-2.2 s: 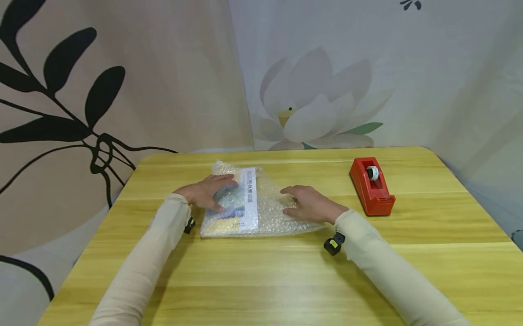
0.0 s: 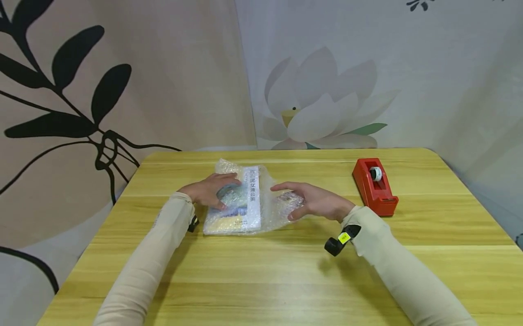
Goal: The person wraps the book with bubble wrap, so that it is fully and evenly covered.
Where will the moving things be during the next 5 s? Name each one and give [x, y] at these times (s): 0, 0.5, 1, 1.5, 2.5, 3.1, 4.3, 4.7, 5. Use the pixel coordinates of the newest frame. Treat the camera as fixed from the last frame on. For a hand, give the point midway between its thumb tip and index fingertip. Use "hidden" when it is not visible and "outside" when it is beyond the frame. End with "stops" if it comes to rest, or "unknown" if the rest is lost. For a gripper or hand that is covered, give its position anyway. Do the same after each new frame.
bubble wrap sheet: [249, 201] [243, 200] [237, 200] stops
right hand: [275, 204] [261, 202] [243, 204] [233, 214] [224, 224] [226, 221] [251, 210] [274, 204] [287, 201]

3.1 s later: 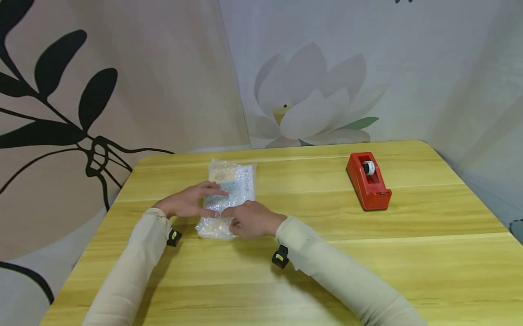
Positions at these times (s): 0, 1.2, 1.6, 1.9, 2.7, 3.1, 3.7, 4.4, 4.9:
left hand: [219, 204] [221, 210] [222, 207] [222, 208] [221, 215] [221, 215] unknown
right hand: [220, 222] [244, 210] [268, 204] [281, 200] [325, 183] [347, 180] [370, 182] [379, 188] [375, 189]

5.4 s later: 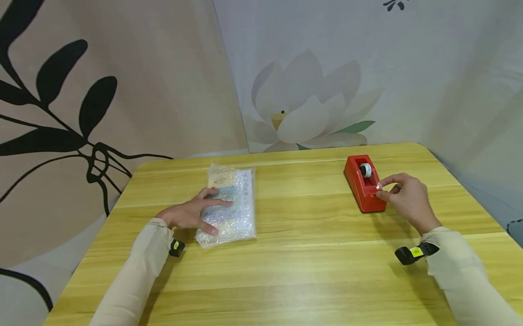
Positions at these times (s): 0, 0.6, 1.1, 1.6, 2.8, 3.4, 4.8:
strip of clear tape: [376, 185] [375, 173] [373, 165] [368, 157] [372, 157] [383, 187] [380, 198]
right hand: [373, 189] [372, 173] [371, 161] [367, 151] [372, 150] [387, 194] [376, 201]

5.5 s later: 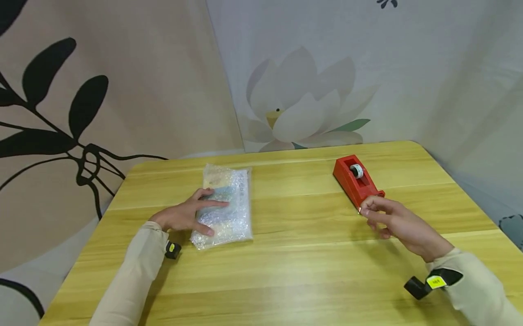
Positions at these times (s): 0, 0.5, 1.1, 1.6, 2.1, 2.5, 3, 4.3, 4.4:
strip of clear tape: [360, 211] [325, 210] [286, 203] [257, 200] [242, 198] [231, 197] stops
left hand: [216, 218] [216, 218] [215, 218] [210, 226] [210, 227] [208, 228] [214, 223] [217, 215] [217, 215]
right hand: [356, 212] [323, 208] [282, 204] [254, 202] [237, 199] [228, 197] [226, 198] [226, 203] [226, 203]

